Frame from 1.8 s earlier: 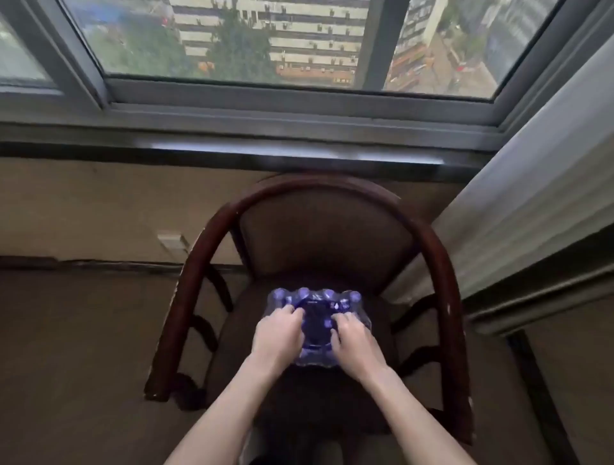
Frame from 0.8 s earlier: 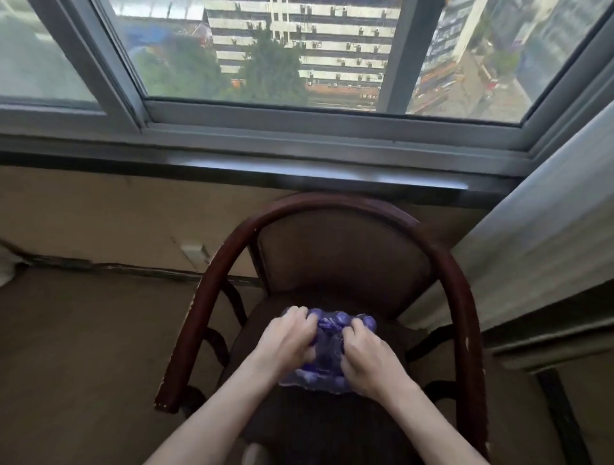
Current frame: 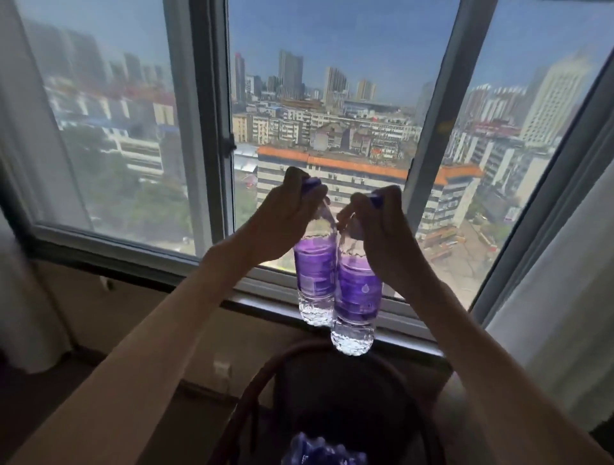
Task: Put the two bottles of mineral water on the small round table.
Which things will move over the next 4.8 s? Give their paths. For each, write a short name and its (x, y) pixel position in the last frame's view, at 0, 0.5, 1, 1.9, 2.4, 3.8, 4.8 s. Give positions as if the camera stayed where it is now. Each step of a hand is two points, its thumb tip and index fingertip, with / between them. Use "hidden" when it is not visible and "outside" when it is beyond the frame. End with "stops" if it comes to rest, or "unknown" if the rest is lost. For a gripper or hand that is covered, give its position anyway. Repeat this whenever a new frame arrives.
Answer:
purple-labeled water bottle: (316, 259) (50, 295) outside outside outside outside outside
purple-labeled water bottle: (359, 280) (73, 290) outside outside outside outside outside
left hand: (322, 189)/(312, 192) (19, 187)/(40, 206) outside outside outside outside outside
right hand: (355, 197)/(358, 205) (63, 184)/(64, 203) outside outside outside outside outside

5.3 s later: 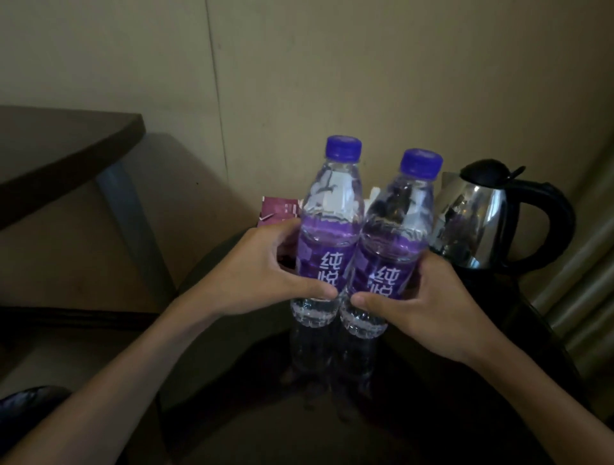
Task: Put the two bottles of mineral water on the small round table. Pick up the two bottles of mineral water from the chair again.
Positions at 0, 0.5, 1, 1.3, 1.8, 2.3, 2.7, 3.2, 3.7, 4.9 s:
purple-labeled water bottle: (328, 238) outside (299, 119) (296, 156) (301, 166) (298, 167) (298, 166) (302, 161) stops
purple-labeled water bottle: (391, 249) (387, 6) (334, 117) (328, 157) (334, 167) (330, 168) (330, 167) (335, 162) stops
left hand: (336, 288)/(336, 227) (354, 55)/(344, 14) (307, 153)/(301, 120) (303, 182)/(304, 154) (303, 193)/(306, 163) (299, 200)/(304, 178) (297, 201)/(302, 182) (301, 108)/(268, 106) unknown
right hand: (350, 300)/(362, 241) (349, 69)/(360, 29) (320, 156)/(326, 126) (319, 186)/(317, 168) (327, 196)/(321, 182) (329, 199)/(322, 186) (328, 198)/(322, 183) (359, 119)/(374, 104) unknown

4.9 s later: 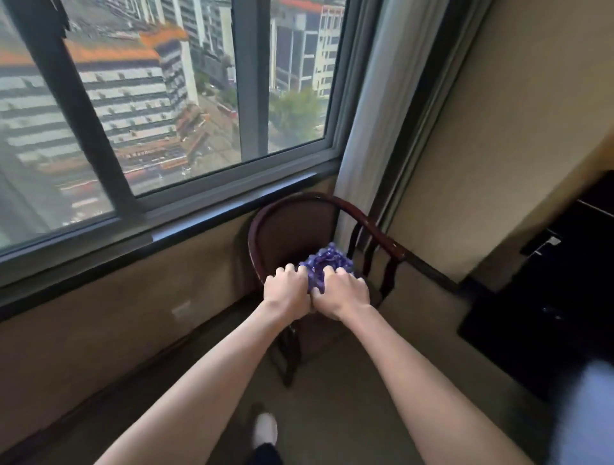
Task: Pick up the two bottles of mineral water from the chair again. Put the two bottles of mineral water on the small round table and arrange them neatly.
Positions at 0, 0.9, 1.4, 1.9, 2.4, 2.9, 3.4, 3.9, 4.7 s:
purple-labeled water bottle: hidden hidden hidden hidden (339, 242) (364, 99) (354, 65) hidden hidden
purple-labeled water bottle: hidden hidden hidden hidden (349, 236) (388, 102) (378, 76) outside hidden
left hand: (307, 294)/(299, 277) (331, 246)/(326, 246) (322, 265)/(319, 268) (319, 260)/(318, 262) (334, 230)/(330, 230) (367, 69)/(356, 68) outside unknown
right hand: (312, 288)/(326, 276) (354, 243)/(350, 240) (328, 269)/(325, 267) (329, 266)/(326, 263) (347, 236)/(351, 230) (382, 67)/(381, 67) outside unknown

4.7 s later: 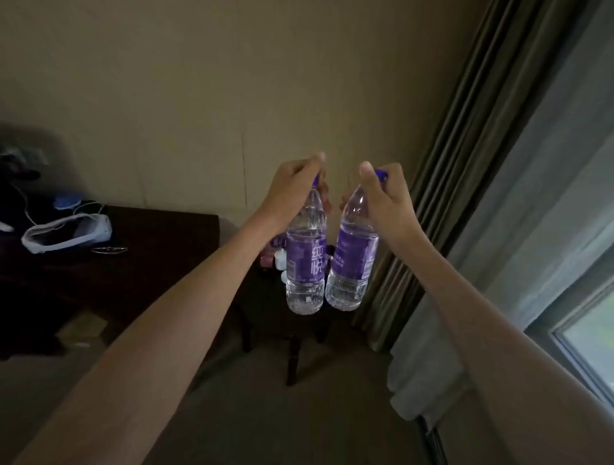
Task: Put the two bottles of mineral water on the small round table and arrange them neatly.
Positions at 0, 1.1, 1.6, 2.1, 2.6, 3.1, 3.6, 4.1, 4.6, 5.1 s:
purple-labeled water bottle: (306, 251) (284, 253) (284, 285) (283, 288) (285, 282) (285, 283) (290, 251) (299, 231) (301, 237) (302, 240)
purple-labeled water bottle: (354, 247) (299, 250) (293, 288) (294, 289) (299, 284) (296, 288) (300, 255) (310, 232) (312, 239) (312, 243)
left hand: (323, 156)/(324, 187) (295, 222)/(290, 234) (295, 255)/(289, 266) (287, 271)/(290, 260) (286, 295)/(288, 270) (289, 297)/(288, 281) (298, 257)/(296, 247) (306, 238)/(305, 229) (305, 242)/(303, 238) (304, 249)/(301, 242)
right hand: (362, 165)/(369, 180) (303, 229)/(306, 232) (296, 263)/(301, 265) (297, 286)/(295, 272) (297, 298)/(300, 280) (291, 300)/(295, 287) (297, 259)/(300, 245) (307, 238)/(311, 229) (303, 238)/(310, 233) (304, 247)/(308, 240)

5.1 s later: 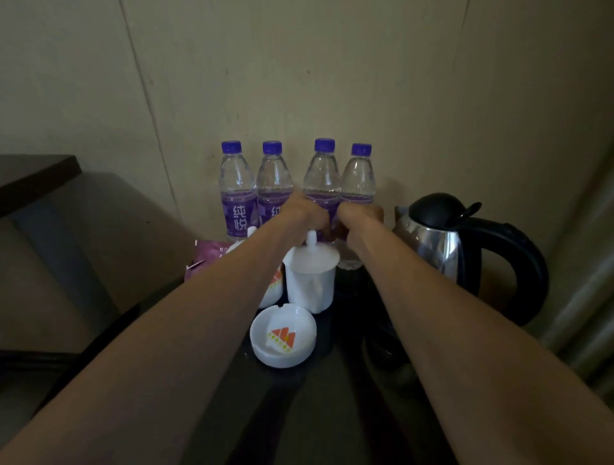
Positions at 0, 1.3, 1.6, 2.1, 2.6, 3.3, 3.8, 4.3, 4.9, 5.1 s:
purple-labeled water bottle: (274, 198) (274, 198) (274, 198) (277, 212) stops
purple-labeled water bottle: (322, 201) (322, 222) (308, 212) stops
purple-labeled water bottle: (356, 206) (346, 216) (346, 216) (346, 216) (346, 216) (352, 218) (337, 222) (347, 213) (348, 219) (349, 220)
left hand: (329, 237)/(320, 220) (323, 244)/(301, 232) (285, 136)/(290, 135) (276, 158)/(281, 143) (269, 162)/(281, 150) (242, 157)/(235, 127) (258, 170)/(254, 182) (252, 190)/(231, 178) (255, 209)/(238, 188) (254, 231)/(237, 204)
right hand: (331, 233)/(338, 215) (322, 140)/(318, 108) (306, 167)/(302, 151) (314, 164)/(308, 144) (308, 156)/(313, 128) (349, 175)/(350, 157) (335, 179)/(336, 165) (344, 167)/(343, 154) (347, 169)/(343, 149) (338, 198)/(355, 166)

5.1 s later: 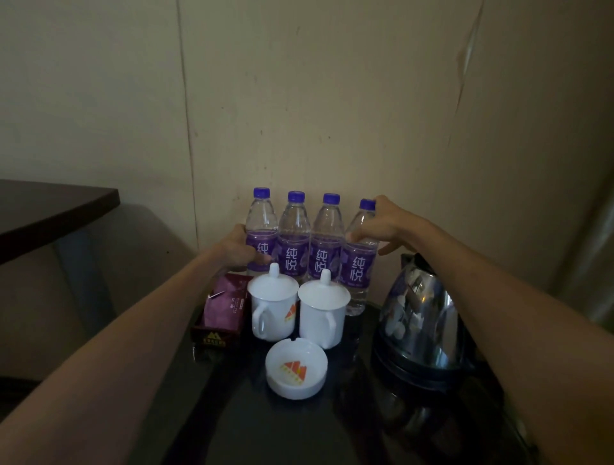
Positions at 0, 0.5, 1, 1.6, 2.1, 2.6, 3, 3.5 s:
left hand: (269, 263)/(255, 237) (265, 266)/(265, 247) (263, 263)/(266, 248) (260, 262)/(262, 246) (258, 264)/(263, 249) (260, 269)/(264, 246) (258, 276)/(253, 246) (254, 274)/(256, 248)
right hand: (350, 238)/(366, 212) (336, 217)/(373, 183) (326, 205)/(323, 196) (326, 208)/(318, 200) (280, 206)/(286, 190) (284, 203)/(285, 200) (280, 208)/(282, 195) (366, 225)/(361, 210)

